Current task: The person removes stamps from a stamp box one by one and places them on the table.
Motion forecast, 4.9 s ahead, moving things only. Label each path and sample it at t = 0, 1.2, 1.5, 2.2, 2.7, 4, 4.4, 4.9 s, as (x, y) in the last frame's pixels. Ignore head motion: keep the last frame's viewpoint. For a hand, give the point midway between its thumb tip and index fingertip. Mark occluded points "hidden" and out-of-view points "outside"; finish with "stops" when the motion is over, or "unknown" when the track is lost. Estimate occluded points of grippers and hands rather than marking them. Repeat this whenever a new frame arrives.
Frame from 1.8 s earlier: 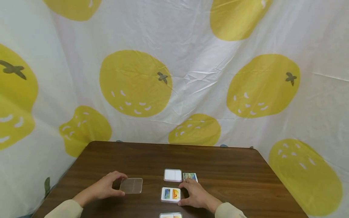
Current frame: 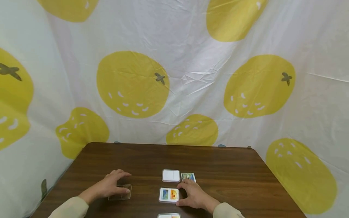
left hand: (135, 178) (158, 179) (162, 181) (166, 184) (167, 186) (166, 186) (166, 185) (165, 183)

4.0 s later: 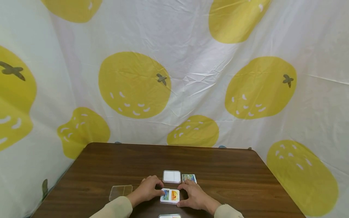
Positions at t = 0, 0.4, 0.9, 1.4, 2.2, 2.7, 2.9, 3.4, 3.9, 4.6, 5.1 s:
blue-green stamp: (166, 194) (166, 193) (165, 191) (165, 187) (151, 187) (145, 189) (144, 191) stops
left hand: (167, 187) (167, 186) (166, 184) (164, 181) (153, 181) (147, 182) (146, 184) (145, 184) (144, 184) (147, 181) (155, 178)

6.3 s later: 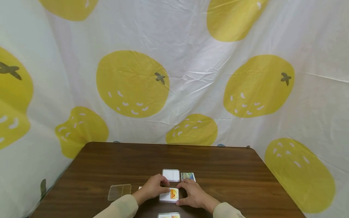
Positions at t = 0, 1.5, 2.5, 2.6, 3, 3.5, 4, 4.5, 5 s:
orange-yellow stamp: (173, 194) (173, 193) (172, 189) (172, 189) (170, 187) (162, 184) (155, 185) (150, 190) (150, 191)
left hand: (172, 184) (174, 186) (173, 182) (172, 182) (170, 181) (163, 178) (156, 179) (153, 183) (152, 183)

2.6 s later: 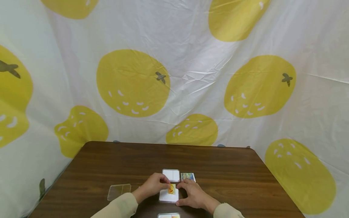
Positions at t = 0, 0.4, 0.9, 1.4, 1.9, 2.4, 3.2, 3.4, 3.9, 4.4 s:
orange-yellow stamp: (172, 189) (170, 187) (162, 184) (155, 185) (150, 190) stops
left hand: (172, 182) (170, 181) (163, 178) (156, 179) (152, 183) (152, 183) (152, 182) (151, 180) (148, 176) (138, 177)

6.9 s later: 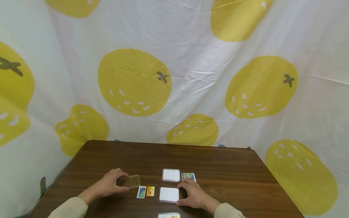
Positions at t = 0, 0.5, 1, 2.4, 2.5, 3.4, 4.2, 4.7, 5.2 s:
clear plastic lid: (129, 182) (140, 180) (157, 183) (170, 191) (170, 191) stops
left hand: (134, 178) (144, 178) (160, 179) (166, 186) (166, 186) (166, 190) (166, 190) (166, 190) (166, 185)
right hand: (178, 190) (177, 185) (173, 178) (177, 186) (177, 187) (177, 190) (177, 190) (177, 190) (177, 187)

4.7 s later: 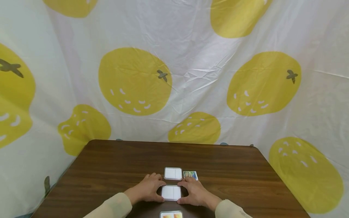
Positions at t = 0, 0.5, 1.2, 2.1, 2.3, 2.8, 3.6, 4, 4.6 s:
left hand: (168, 189) (168, 184) (165, 188) (164, 202) (165, 205) (167, 207) stops
right hand: (179, 188) (179, 186) (182, 188) (179, 199) (177, 205) (179, 208) stops

